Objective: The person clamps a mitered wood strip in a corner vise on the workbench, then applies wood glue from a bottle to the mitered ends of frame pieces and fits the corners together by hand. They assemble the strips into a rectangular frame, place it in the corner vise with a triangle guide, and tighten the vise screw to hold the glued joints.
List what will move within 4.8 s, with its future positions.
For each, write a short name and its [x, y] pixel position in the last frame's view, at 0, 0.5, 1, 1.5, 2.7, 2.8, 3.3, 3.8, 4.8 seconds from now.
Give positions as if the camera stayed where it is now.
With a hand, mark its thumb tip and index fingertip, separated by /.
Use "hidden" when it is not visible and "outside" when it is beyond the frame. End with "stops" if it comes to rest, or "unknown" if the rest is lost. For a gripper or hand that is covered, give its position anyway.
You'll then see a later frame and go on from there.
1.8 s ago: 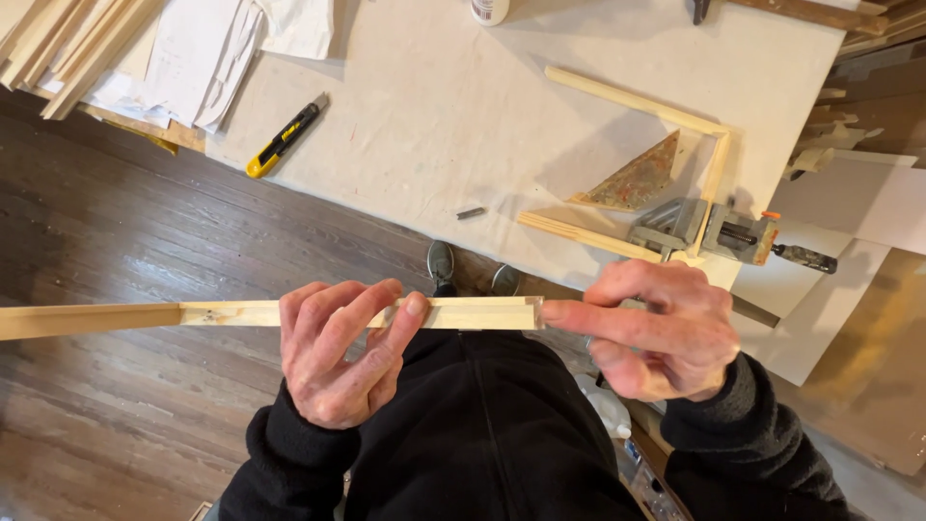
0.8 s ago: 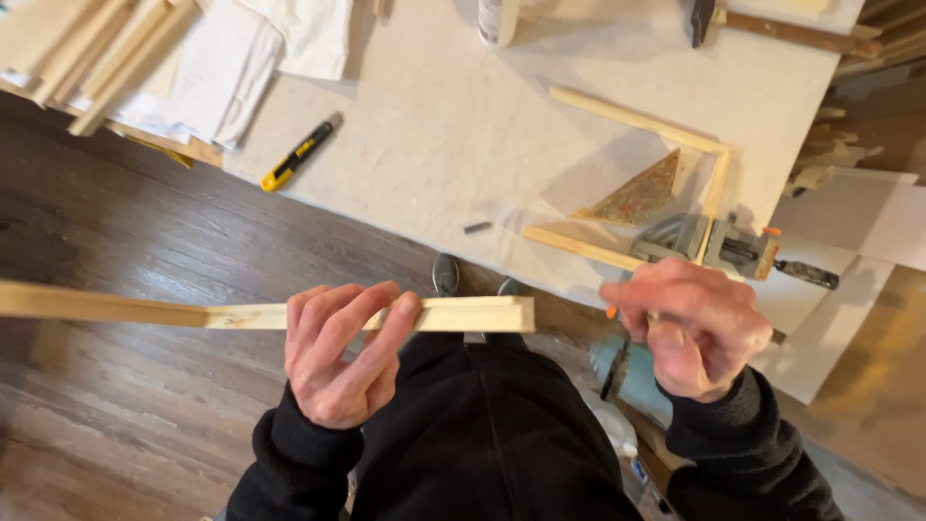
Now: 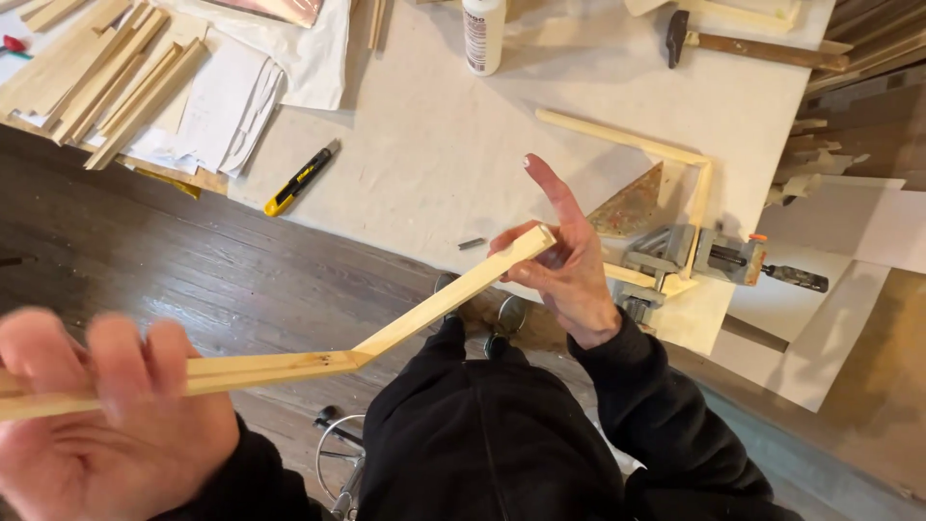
L-shaped wooden frame half: [354, 357] [328, 368] [300, 372] stops
right hand: [510, 275]/[529, 163] [487, 328]/[546, 212] [565, 328]/[545, 311] [562, 335]/[544, 310] [584, 335]/[555, 322] [580, 334]/[551, 315] [566, 345]/[534, 321] [561, 338]/[533, 316] [564, 341]/[537, 314]

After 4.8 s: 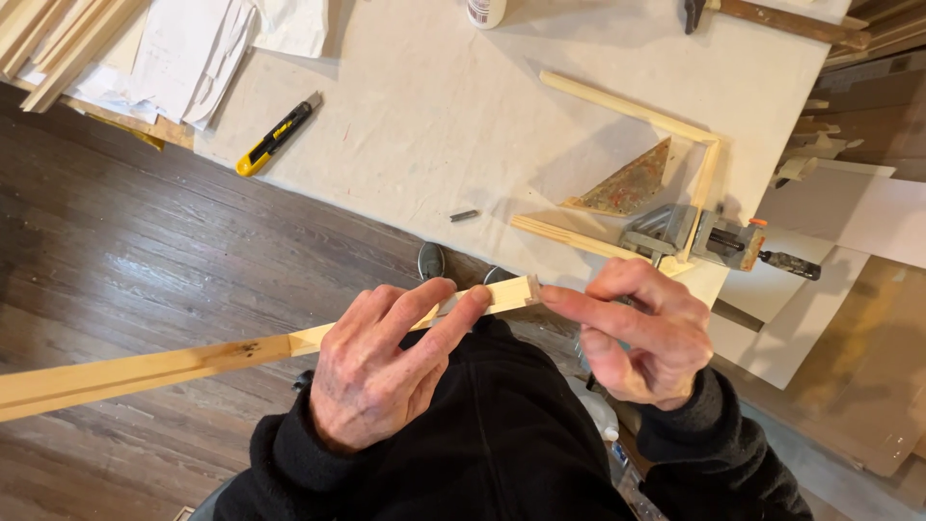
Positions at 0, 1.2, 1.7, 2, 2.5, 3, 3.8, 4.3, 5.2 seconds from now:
L-shaped wooden frame half: [282, 346] [283, 344] [283, 347] [284, 340] [270, 325] [248, 263] [441, 208] [463, 208] [519, 211]
left hand: [438, 337]/[477, 289] [439, 345]/[480, 296] [440, 346]/[480, 296] [440, 346]/[482, 294] [406, 318]/[446, 279] [358, 280]/[372, 273] [449, 68]/[472, 35] [467, 97]/[476, 85] [385, 146]/[477, 93]
right hand: [577, 319]/[551, 289] [599, 329]/[564, 286] [594, 346]/[557, 290] [606, 353]/[567, 295] [541, 323]/[504, 314] [441, 336]/[437, 300] [508, 400]/[517, 377] [533, 392]/[538, 370] [455, 291]/[461, 226]

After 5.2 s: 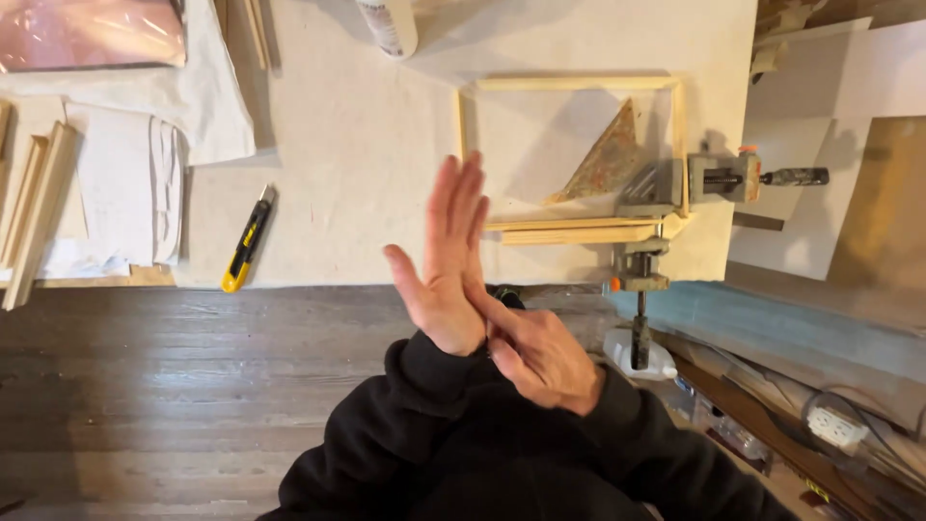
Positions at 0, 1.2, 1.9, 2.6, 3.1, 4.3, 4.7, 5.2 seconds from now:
paint-stained triangle guide: [608, 162] [608, 162] [608, 162] [608, 162] [633, 155] [683, 177] [695, 171] [687, 183]
left hand: [382, 252]/[447, 160] [529, 330]/[555, 204] [557, 496]/[563, 317] [573, 333]/[586, 318] [604, 165]/[600, 131] [677, 176]/[684, 141] [668, 178]/[677, 143] [583, 244]/[605, 202]
right hand: [491, 349]/[473, 280] [732, 409]/[646, 319] [589, 383]/[562, 353] [700, 355]/[697, 360] [814, 159]/[785, 180] [701, 126]/[716, 99] [726, 120]/[737, 92] [704, 210]/[676, 148]

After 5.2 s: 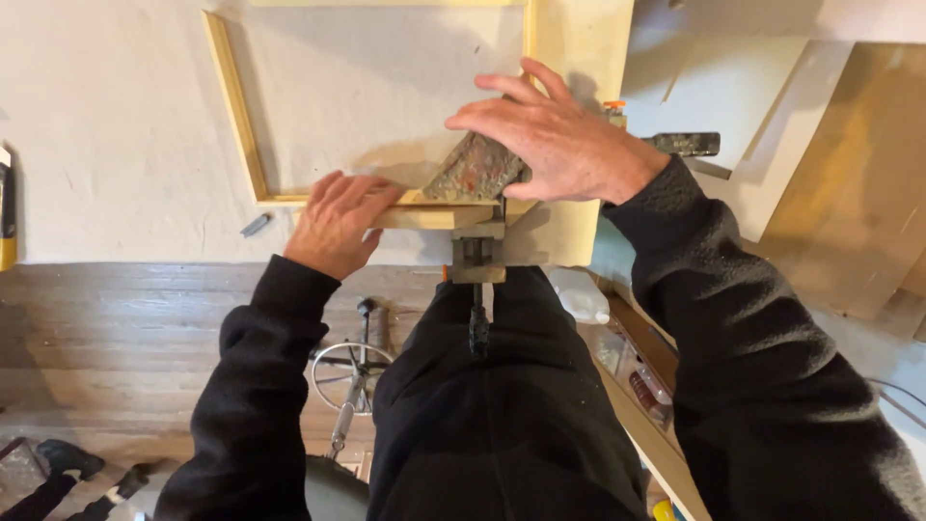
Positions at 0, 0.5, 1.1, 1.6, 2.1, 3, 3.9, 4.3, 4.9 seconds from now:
paint-stained triangle guide: [475, 168] [474, 175] [468, 173] [463, 164] [465, 133] [460, 129] [460, 131] [463, 125] [477, 122]
short mitered wood strip: [420, 217] [427, 216] [428, 215] [422, 208] [429, 203] [427, 198] [428, 197] [429, 194] [436, 189]
gray corner vise with screw handles: [480, 239] [480, 239] [480, 239] [480, 239] [480, 239] [514, 138] [517, 138] [519, 135] [532, 133]
left hand: [384, 236]/[399, 186] [377, 228]/[400, 192] [392, 237]/[411, 221] [432, 239]/[455, 218] [430, 222]/[442, 208] [430, 214]/[440, 206] [435, 212]/[440, 203] [434, 214]/[440, 205] [442, 216]/[449, 206]
right hand: [505, 198]/[455, 122] [508, 195]/[454, 132] [495, 182]/[457, 133] [479, 182]/[450, 130] [465, 317]/[486, 298] [452, 324]/[466, 311] [473, 313]/[450, 314] [464, 316]/[457, 308] [478, 309]/[452, 312]

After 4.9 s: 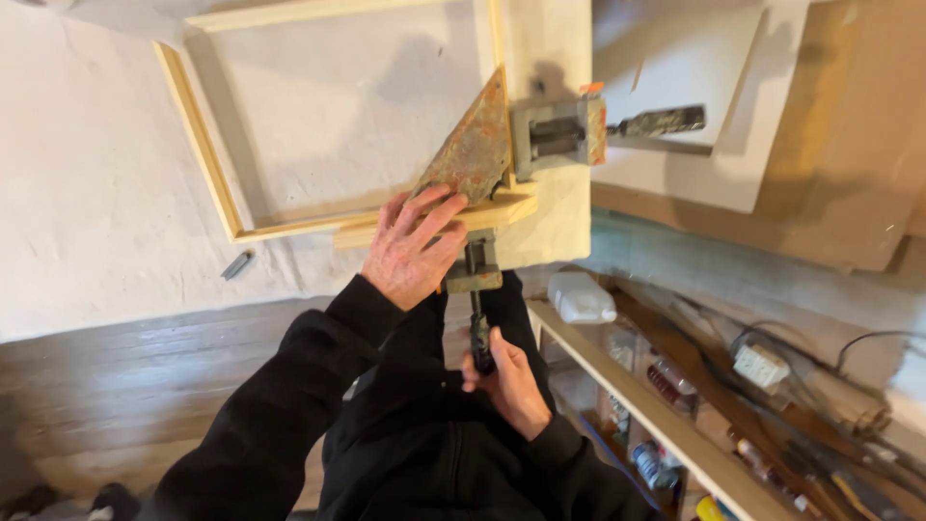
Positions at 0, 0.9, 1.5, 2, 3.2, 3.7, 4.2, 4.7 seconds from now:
L-shaped wooden frame half: [391, 3] [442, 21] [449, 9] [460, 1] [486, 2] outside outside outside
short mitered wood strip: [441, 220] [409, 240] [409, 233] [407, 234] [408, 233] [406, 235] [398, 234] [396, 234]
gray corner vise with screw handles: [527, 151] [520, 163] [520, 163] [520, 163] [520, 163] [520, 163] [506, 169] [504, 167]
left hand: [452, 246]/[458, 235] [492, 251]/[507, 205] [492, 240]/[508, 207] [490, 242]/[512, 207] [493, 244]/[510, 207] [490, 243]/[507, 208] [489, 240]/[499, 206] [488, 240]/[498, 207]
right hand: [500, 335]/[473, 342] [531, 14]/outside [530, 24]/outside [529, 39]/outside [498, 73]/[514, 35] [501, 76]/[516, 38] [645, 152]/[644, 128] [648, 153]/[644, 125]

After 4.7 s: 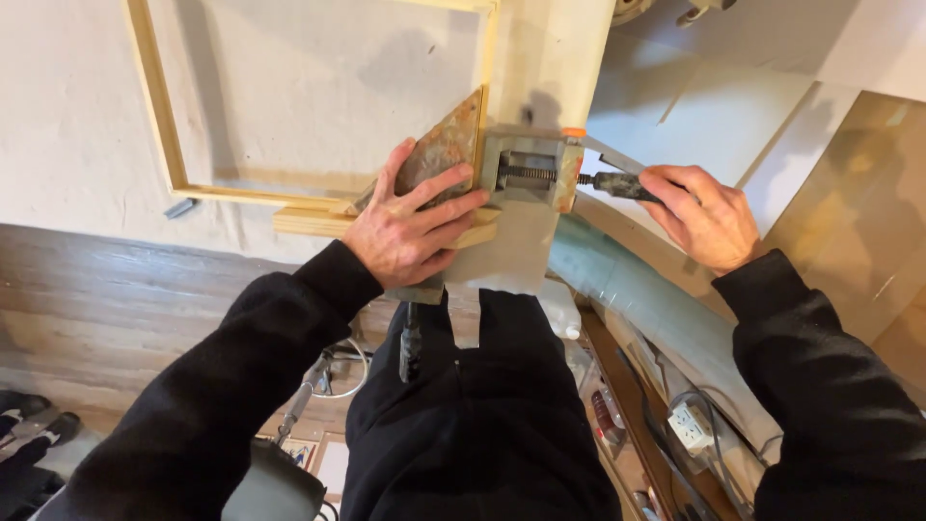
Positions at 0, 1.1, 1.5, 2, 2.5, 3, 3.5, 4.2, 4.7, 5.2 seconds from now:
L-shaped wooden frame half: [242, 197] [242, 197] [242, 197] [242, 197] [242, 197] [242, 197] [242, 197] [145, 119] [157, 120] [170, 118]
paint-stained triangle guide: [446, 151] [439, 152] [438, 147] [432, 156] [447, 137] [463, 122] [456, 122] [440, 166] stops
short mitered wood strip: [350, 224] [350, 224] [349, 219] [343, 225] [464, 231] [471, 224] [470, 225] [383, 230] [365, 230] [367, 228]
gray corner vise with screw handles: [492, 174] [487, 169] [484, 166] [478, 171] [486, 162] [505, 158] stops
left hand: [449, 251]/[467, 221] [447, 249]/[464, 219] [447, 249]/[463, 217] [440, 252]/[457, 219] [436, 246]/[458, 215] [451, 247]/[466, 212] [450, 244]/[468, 209] [300, 207]/[324, 188] [310, 203]/[333, 193] [313, 202]/[339, 189]
right hand: [644, 203]/[646, 174] [623, 180]/[623, 162] [627, 163]/[623, 195] [596, 184]/[613, 183] [577, 239]/[598, 220] [429, 338]/[402, 344] [406, 330]/[462, 323] [390, 256]/[475, 238] [399, 256]/[460, 237] [396, 259]/[448, 237]

